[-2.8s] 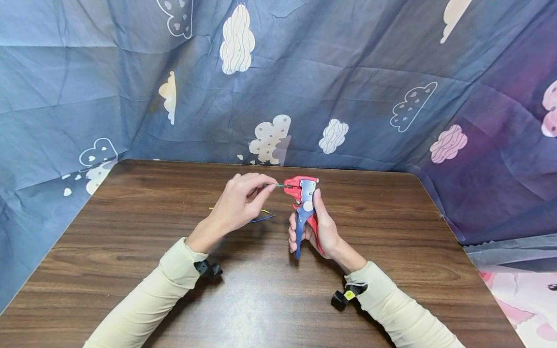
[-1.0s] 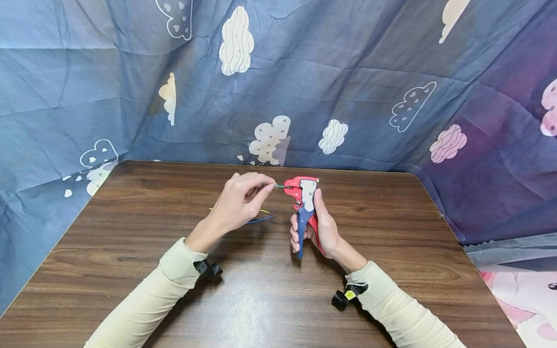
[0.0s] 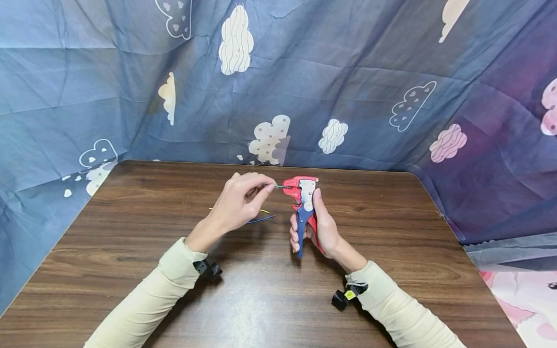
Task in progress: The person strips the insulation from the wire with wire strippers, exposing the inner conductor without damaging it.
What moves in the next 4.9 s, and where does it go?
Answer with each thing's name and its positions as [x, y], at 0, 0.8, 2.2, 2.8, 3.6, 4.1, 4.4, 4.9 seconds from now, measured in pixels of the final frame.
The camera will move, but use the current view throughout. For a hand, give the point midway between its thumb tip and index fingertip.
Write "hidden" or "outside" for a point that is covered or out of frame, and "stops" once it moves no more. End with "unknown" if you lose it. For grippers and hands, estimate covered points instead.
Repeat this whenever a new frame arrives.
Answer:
green wire: [277, 186] [279, 186] [278, 187] [277, 186] [270, 184] [262, 183] [259, 193] [255, 192]
left hand: [283, 188] [285, 188] [284, 189] [284, 188] [277, 186] [268, 185] [266, 192] [262, 193]
right hand: [316, 211] [322, 207] [316, 209] [312, 208] [310, 207] [305, 201] [307, 200] [305, 210]

